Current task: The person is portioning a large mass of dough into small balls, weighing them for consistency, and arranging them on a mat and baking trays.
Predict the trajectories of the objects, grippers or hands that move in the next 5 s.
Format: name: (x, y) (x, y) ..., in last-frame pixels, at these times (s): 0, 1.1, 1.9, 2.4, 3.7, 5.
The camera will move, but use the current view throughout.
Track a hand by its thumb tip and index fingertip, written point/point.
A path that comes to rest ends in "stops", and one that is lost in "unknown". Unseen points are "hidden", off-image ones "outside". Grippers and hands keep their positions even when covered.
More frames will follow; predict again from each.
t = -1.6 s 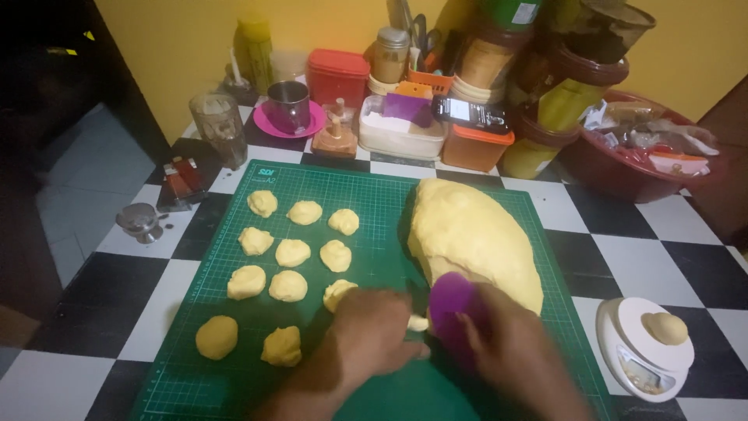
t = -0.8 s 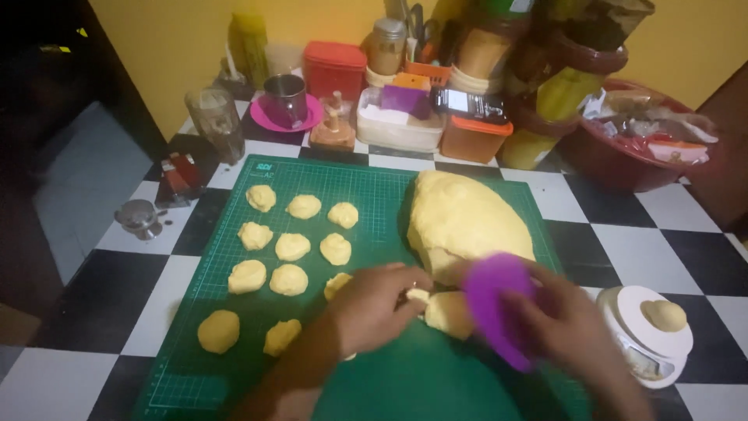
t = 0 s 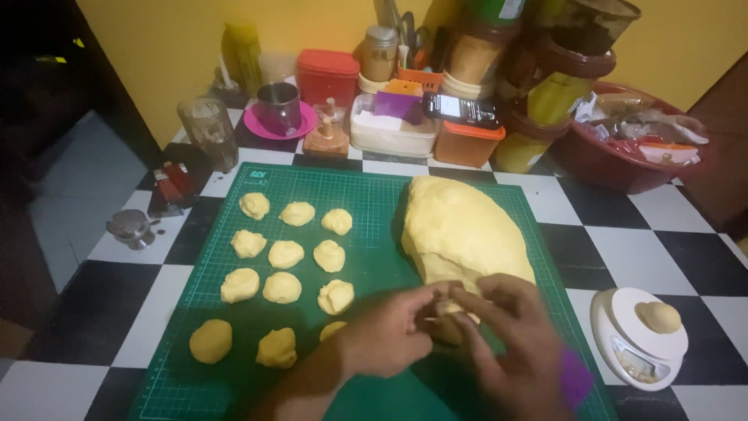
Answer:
purple dough scraper: (573, 377) (573, 377) (573, 377) (573, 377) (510, 401) (547, 348)
tiny scrap of dough: (445, 305) (656, 302) (677, 306) (677, 308) (465, 375) (465, 352)
left hand: (433, 346)/(459, 309) (444, 317)/(445, 279) (441, 324)/(445, 282) (445, 322)/(444, 286) (464, 390)/(463, 367) (471, 373)/(462, 348)
right hand: (462, 324)/(458, 294) (676, 311)/(675, 302) outside (682, 321)/(690, 298) outside/(528, 366) (558, 364)/(575, 307)

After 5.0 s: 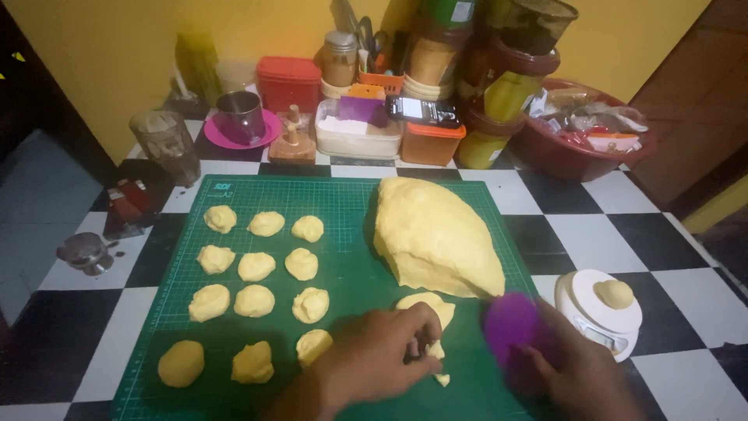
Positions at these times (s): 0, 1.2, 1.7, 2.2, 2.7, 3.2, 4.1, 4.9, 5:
small dough ball: (614, 294) (614, 294) (614, 294) (614, 294) (614, 284) (391, 274) (398, 278) (409, 285) (416, 288)
tiny scrap of dough: (435, 350) (611, 283) (624, 288) (624, 288) (633, 280) (457, 234) hidden hidden hidden
left hand: (440, 369)/(431, 346) (407, 337)/(405, 330) (412, 326)/(398, 332) (414, 337)/(406, 335) (438, 333)/(437, 301) (384, 275)/(387, 259) (385, 267)/(402, 265) (393, 271)/(408, 272) (395, 277)/(414, 278)
right hand: (522, 351)/(535, 296) (628, 291)/(638, 276) (736, 309)/(733, 295) (685, 305)/(690, 287) (606, 286)/(608, 273) (450, 248)/(439, 234) (392, 314)/(390, 267) (418, 273)/(413, 248) (427, 268)/(412, 256)

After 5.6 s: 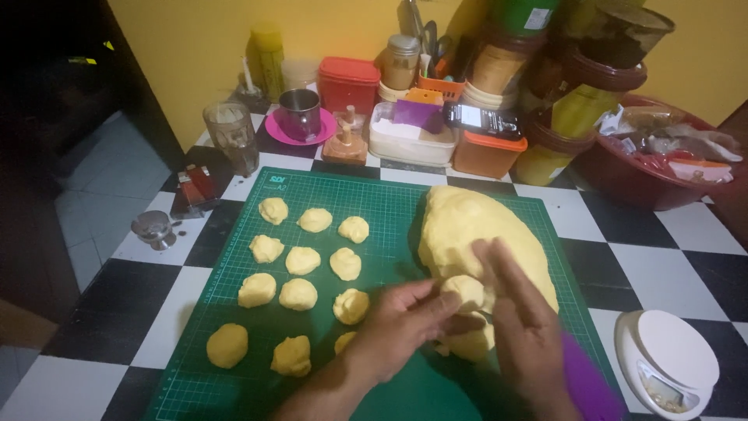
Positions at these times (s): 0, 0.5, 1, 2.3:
small dough ball: (464, 295) (466, 304) (467, 310) (449, 310)
right hand: (486, 293)/(493, 246) (489, 305)/(514, 247) (503, 297)/(504, 245) (461, 321)/(466, 271)

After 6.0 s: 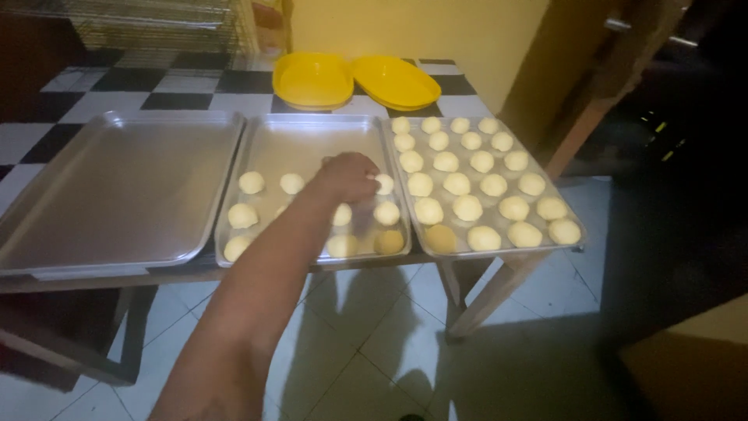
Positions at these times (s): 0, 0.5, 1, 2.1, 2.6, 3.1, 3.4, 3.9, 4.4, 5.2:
left hand: (375, 183)/(375, 172) (556, 250)/(576, 230) unknown

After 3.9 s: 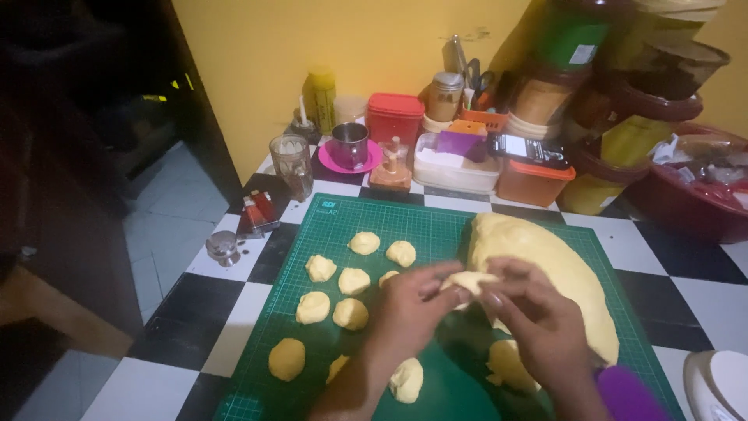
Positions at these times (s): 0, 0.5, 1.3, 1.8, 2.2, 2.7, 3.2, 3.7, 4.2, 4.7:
small dough ball: (470, 288) (469, 287) (475, 300) (487, 304) (484, 303) (477, 306) (482, 304) (479, 317) (470, 305) (466, 297)
left hand: (462, 295)/(458, 261) (471, 297)/(478, 293) (459, 297)/(481, 315) (483, 317)/(492, 310) (480, 305)/(491, 307) (470, 276)/(482, 296) (475, 289)/(488, 290) (469, 300)/(481, 333) (472, 292)/(487, 330) (447, 274)/(474, 312)
right hand: (488, 302)/(484, 279) (484, 298)/(489, 283) (473, 322)/(459, 303) (492, 296)/(485, 272) (497, 289)/(478, 274) (487, 296)/(470, 276) (486, 296)/(504, 251) (504, 304)/(500, 242) (460, 331)/(486, 253) (459, 328)/(495, 255)

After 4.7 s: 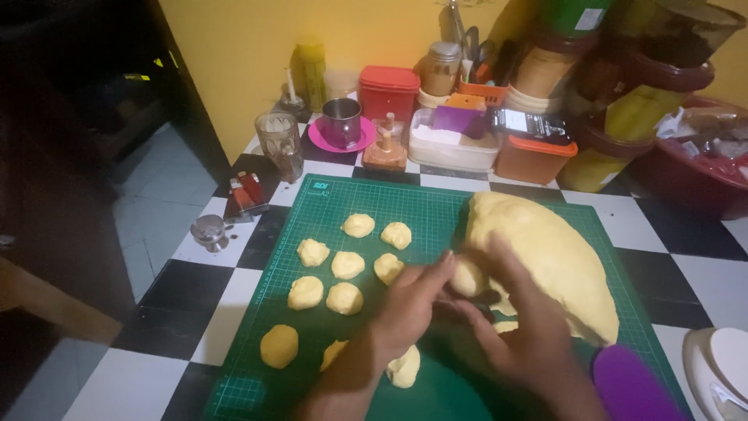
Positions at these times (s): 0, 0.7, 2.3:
small dough ball: (467, 277) outside outside
left hand: (448, 253)/(476, 293) (499, 370)/(504, 308) (491, 358)/(480, 295)
right hand: (460, 309)/(499, 233) outside outside

